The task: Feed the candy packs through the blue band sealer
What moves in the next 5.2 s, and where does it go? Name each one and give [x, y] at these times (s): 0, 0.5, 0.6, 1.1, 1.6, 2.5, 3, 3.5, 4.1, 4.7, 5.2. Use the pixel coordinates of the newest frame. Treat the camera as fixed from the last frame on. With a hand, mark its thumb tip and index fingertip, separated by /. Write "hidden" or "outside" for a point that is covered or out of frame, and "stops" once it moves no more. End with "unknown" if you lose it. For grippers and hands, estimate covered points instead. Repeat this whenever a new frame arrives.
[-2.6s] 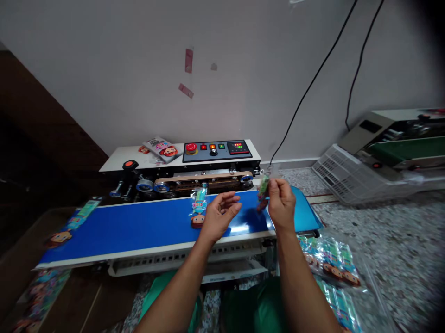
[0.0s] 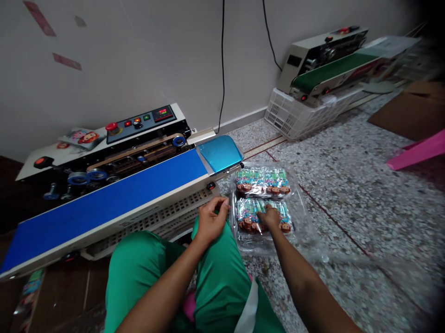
bunch of candy packs: [250, 216] [250, 216] [250, 216] [246, 216] [260, 216] [211, 143] [207, 139] [189, 138] [109, 152] [104, 151] [104, 148]
left hand: [228, 203]/[230, 204] [227, 203]/[230, 205] [227, 203]/[230, 205] [228, 202]/[230, 204] [231, 204]/[232, 203] [220, 151]/[218, 136] [215, 150]/[208, 126] [200, 157]/[197, 136] [144, 162]/[143, 150] [139, 161]/[140, 155] [139, 160]/[138, 153]

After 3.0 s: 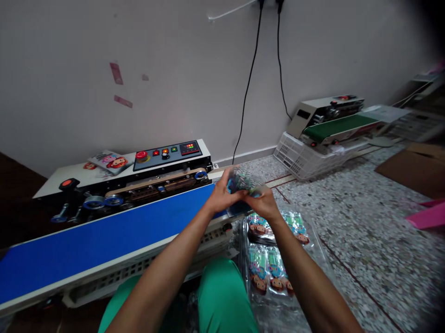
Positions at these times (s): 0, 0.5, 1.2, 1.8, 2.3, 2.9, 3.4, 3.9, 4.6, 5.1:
bunch of candy packs: [243, 187] [215, 191] [114, 200] [112, 191] [115, 185] [114, 187] [115, 187] [104, 190] [111, 192] [117, 190]
clear candy pack with cartoon face: hidden hidden hidden hidden hidden [215, 190] [190, 200] [190, 200] [190, 200] hidden
clear candy pack with cartoon face: hidden hidden hidden hidden hidden hidden hidden [170, 181] [208, 174] [205, 191]
left hand: [245, 195]/[239, 170] [231, 201]/[229, 179] [175, 201]/[174, 187] [169, 198]/[169, 190] [169, 197]/[168, 188] [166, 197]/[166, 193] [169, 199]/[168, 194] [172, 200]/[173, 196] [173, 199]/[173, 194] [169, 198]/[170, 194]
right hand: [240, 195]/[242, 181] [226, 203]/[225, 198] [181, 190]/[181, 184] [177, 186]/[177, 182] [186, 183]/[183, 187] [220, 177]/[225, 176] [196, 178]/[197, 175] [199, 172]/[195, 171] [221, 170]/[221, 170] [213, 181]/[213, 182]

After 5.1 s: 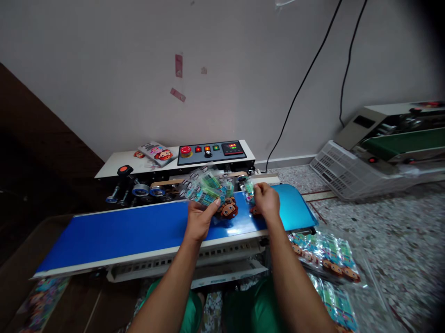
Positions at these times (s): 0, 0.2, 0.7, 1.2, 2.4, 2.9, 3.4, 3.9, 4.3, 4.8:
bunch of candy packs: [208, 192] [209, 191] [206, 191] [208, 192] [213, 194] [216, 195] [212, 194] [213, 194] [210, 196] [217, 198]
clear candy pack with cartoon face: [250, 196] [238, 211] [238, 211] [238, 211] hidden hidden hidden hidden hidden hidden
clear candy pack with cartoon face: hidden hidden [251, 188] [247, 197] [115, 223] hidden hidden hidden hidden hidden
clear candy pack with cartoon face: hidden hidden hidden hidden [249, 196] [208, 205] [147, 218] [147, 218] hidden hidden
clear candy pack with cartoon face: hidden hidden hidden hidden hidden [228, 188] [263, 186] [244, 198] [209, 205] [149, 218]
clear candy pack with cartoon face: hidden hidden hidden hidden hidden hidden hidden hidden [236, 185] [256, 199]
right hand: [257, 186]/[255, 186] [242, 184]/[240, 180] [267, 179]/[261, 177] [255, 182]/[255, 183] [257, 182]/[257, 183] [235, 183]/[230, 180] [271, 176]/[266, 176] [249, 184]/[249, 184] [249, 180]/[243, 179] [259, 184]/[259, 187]

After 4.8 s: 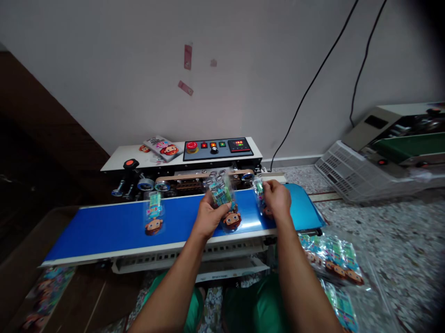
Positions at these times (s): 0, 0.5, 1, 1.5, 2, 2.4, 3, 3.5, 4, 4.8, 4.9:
clear candy pack with cartoon face: [261, 197] [218, 203] [158, 212] [158, 212] hidden hidden hidden hidden hidden hidden hidden
clear candy pack with cartoon face: hidden [235, 184] [266, 192] [221, 200] [163, 209] [163, 209] hidden hidden hidden hidden hidden
clear candy pack with cartoon face: hidden hidden hidden [231, 188] [268, 194] [243, 201] [177, 210] [177, 210] hidden hidden hidden
clear candy pack with cartoon face: hidden hidden hidden hidden hidden hidden [264, 194] [193, 211] [73, 239] stops
clear candy pack with cartoon face: hidden hidden hidden hidden hidden hidden [225, 202] [222, 205] [230, 201] [240, 245] [240, 245]
left hand: [232, 203]/[225, 191] [230, 202]/[226, 190] [233, 202]/[227, 194] [231, 202]/[227, 191] [230, 200]/[224, 191] [235, 202]/[227, 192] [237, 201]/[234, 200] [236, 200]/[240, 196] [238, 202]/[234, 186] [250, 211]/[249, 200] [279, 236]/[277, 223]
right hand: [265, 183]/[264, 185] [250, 179]/[244, 178] [274, 183]/[273, 186] [240, 185]/[234, 185] [277, 182]/[275, 186] [248, 182]/[245, 179] [276, 185]/[274, 187] [250, 183]/[247, 185] [246, 193]/[242, 191] [286, 185]/[280, 182] [368, 224]/[353, 214]

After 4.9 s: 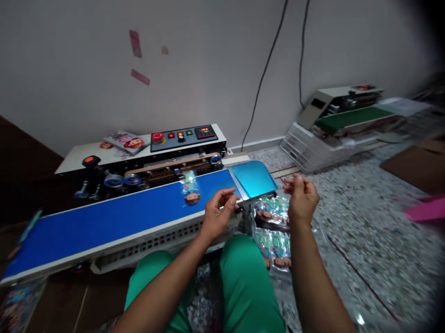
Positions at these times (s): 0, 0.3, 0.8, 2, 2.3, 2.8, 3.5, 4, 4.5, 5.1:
bunch of candy packs: hidden [273, 250] [273, 250] [271, 247] [270, 248] [270, 247] [348, 232] [282, 168] [280, 165] [183, 161]
left hand: [235, 199]/[235, 191] [281, 251]/[279, 237] [279, 246]/[277, 238] [278, 244]/[277, 238] [278, 244]/[277, 239] [277, 243]/[277, 238] [306, 236]/[291, 199] [269, 179]/[263, 162] [267, 183]/[262, 169] [207, 171]/[197, 166]
right hand: [299, 180]/[292, 176] [296, 234]/[295, 239] [263, 243]/[268, 245] [260, 240]/[271, 235] [260, 241]/[280, 240] [257, 241]/[264, 242] [293, 226]/[297, 210] [257, 180]/[262, 170] [256, 182]/[258, 171] [213, 175]/[215, 159]

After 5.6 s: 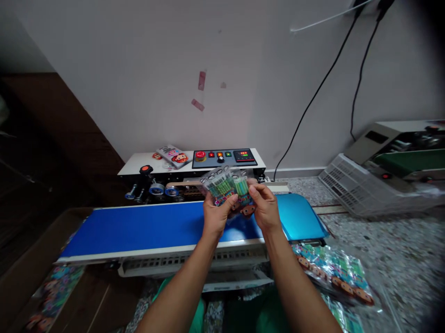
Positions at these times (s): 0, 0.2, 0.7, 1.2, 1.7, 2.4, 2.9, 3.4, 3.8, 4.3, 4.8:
bunch of candy packs: [222, 188] [225, 190] [230, 193] [229, 193] [226, 193] [229, 195] [235, 197] [228, 196] stops
clear candy pack with cartoon face: [242, 192] [258, 189] [278, 204] [238, 207] [189, 212] [189, 212] hidden hidden hidden hidden hidden
clear candy pack with cartoon face: hidden hidden hidden hidden [248, 196] [257, 202] [208, 205] [208, 205] [208, 205] hidden hidden
clear candy pack with cartoon face: hidden hidden hidden hidden hidden hidden hidden [277, 202] [255, 201] [205, 210] [205, 210]
clear candy pack with cartoon face: hidden hidden hidden hidden hidden hidden hidden hidden hidden [274, 192] [253, 202]
left hand: [236, 195]/[225, 187] [238, 197]/[226, 187] [240, 201]/[229, 191] [239, 202]/[228, 191] [237, 202]/[227, 190] [241, 205]/[231, 194] [243, 206]/[234, 194] [240, 204]/[230, 195] [243, 206]/[234, 197] stops
right hand: [250, 188]/[250, 188] [269, 183]/[266, 185] [281, 193]/[280, 197] [249, 195]/[243, 191] [259, 191]/[258, 193] [264, 187]/[263, 188] [252, 191]/[251, 188] [287, 188]/[283, 190] [262, 185]/[261, 182] [285, 183]/[279, 184] [260, 187]/[259, 189]

